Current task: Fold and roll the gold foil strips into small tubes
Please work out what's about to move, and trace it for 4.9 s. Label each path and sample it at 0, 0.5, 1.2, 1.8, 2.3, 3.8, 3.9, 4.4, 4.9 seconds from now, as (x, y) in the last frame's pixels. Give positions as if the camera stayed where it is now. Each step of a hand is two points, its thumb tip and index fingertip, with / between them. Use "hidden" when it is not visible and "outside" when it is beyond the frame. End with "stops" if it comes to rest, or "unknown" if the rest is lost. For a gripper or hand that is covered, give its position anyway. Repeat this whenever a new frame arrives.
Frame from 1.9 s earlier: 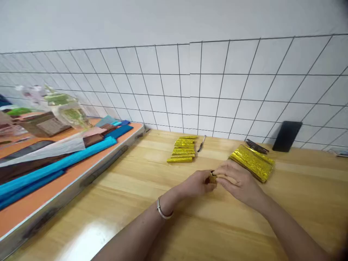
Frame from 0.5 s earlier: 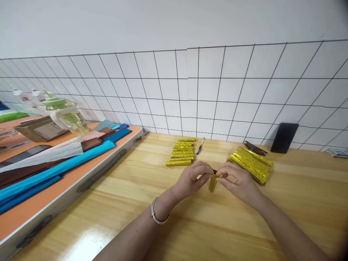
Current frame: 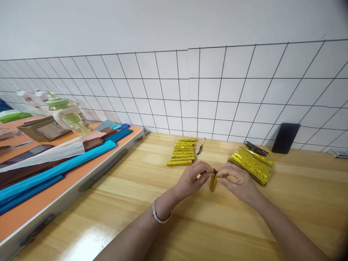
left hand: (211, 175)/(213, 173) (211, 175)/(214, 173) (211, 174)/(213, 172) (211, 175)/(213, 172) (211, 175)/(214, 172) (213, 176)/(212, 175) (213, 176)/(212, 176) (216, 182)/(213, 178) (216, 182)/(213, 182)

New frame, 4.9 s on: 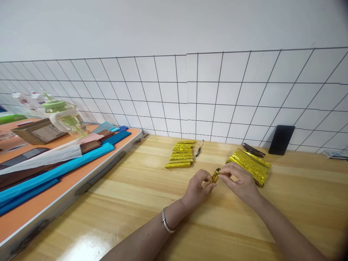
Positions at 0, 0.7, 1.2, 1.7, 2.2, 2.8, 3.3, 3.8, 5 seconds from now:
left hand: (214, 184)/(211, 184) (210, 181)/(212, 184) (204, 181)/(204, 178) (202, 180)/(202, 177) (201, 180)/(201, 176) (200, 177)/(199, 175) (200, 177)/(199, 176) stops

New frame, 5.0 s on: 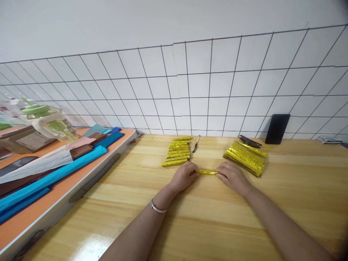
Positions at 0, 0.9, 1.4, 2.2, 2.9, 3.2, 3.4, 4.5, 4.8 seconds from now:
rolled gold foil tube: (208, 172) (207, 172) (208, 173) (208, 174) (209, 164) (209, 164) (209, 164) (207, 163) (208, 162)
left hand: (198, 174)/(199, 174) (199, 173)/(202, 169) (202, 175)/(205, 172) (204, 176)/(206, 175) (199, 169)/(200, 167) (199, 168)/(201, 167) (200, 168)/(201, 168) (196, 163)/(194, 168) (195, 162)/(193, 166)
right hand: (218, 175)/(215, 172) (218, 174)/(216, 171) (214, 177)/(212, 173) (213, 177)/(211, 175) (223, 164)/(225, 158) (223, 163)/(222, 161) stops

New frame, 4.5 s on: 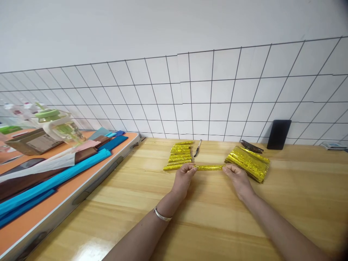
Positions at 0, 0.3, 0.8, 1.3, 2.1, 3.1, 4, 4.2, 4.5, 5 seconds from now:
rolled gold foil tube: (209, 167) (209, 166) (209, 166) (209, 166) (207, 168) (211, 178) stops
left hand: (198, 167)/(196, 172) (196, 167)/(194, 171) (195, 166)/(195, 169) (195, 167)/(194, 171) (194, 165)/(192, 170) (200, 179)/(203, 176) stops
right hand: (225, 168)/(224, 169) (225, 168)/(224, 169) (225, 168)/(223, 169) (226, 169)/(225, 172) (222, 171)/(222, 174) (223, 181)/(229, 182) (221, 180)/(220, 178) stops

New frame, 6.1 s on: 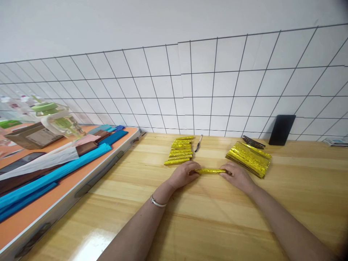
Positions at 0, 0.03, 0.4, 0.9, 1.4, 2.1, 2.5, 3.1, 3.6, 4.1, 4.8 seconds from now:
left hand: (198, 174)/(202, 169) (198, 174)/(202, 169) (198, 173)/(202, 171) (198, 173)/(202, 171) (198, 173)/(201, 171) (198, 173)/(201, 172) (199, 172)/(201, 171) (198, 172)/(201, 170) (199, 172)/(199, 167) (197, 167)/(197, 165) (199, 173)/(201, 170)

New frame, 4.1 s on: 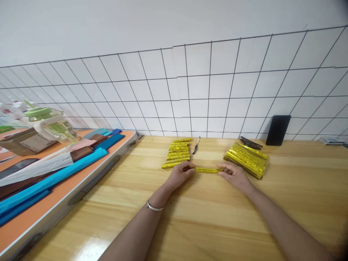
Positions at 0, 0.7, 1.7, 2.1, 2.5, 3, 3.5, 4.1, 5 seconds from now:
rolled gold foil tube: (207, 170) (209, 173) (208, 175) (207, 175) (205, 170) (200, 177) (203, 180) (203, 182) (208, 185)
left hand: (194, 170)/(195, 167) (196, 176)/(198, 173) (196, 177)/(197, 175) (196, 178)/(196, 176) (197, 171)/(195, 163) (211, 183)/(207, 180) (213, 183)/(210, 183) (216, 188)/(212, 186) (223, 193)/(221, 193)
right hand: (220, 172)/(218, 167) (220, 177)/(217, 171) (220, 178)/(219, 176) (220, 179)/(219, 178) (219, 175)/(218, 174) (210, 185)/(211, 184) (208, 188)/(210, 187) (211, 185)/(200, 183) (213, 187)/(211, 194)

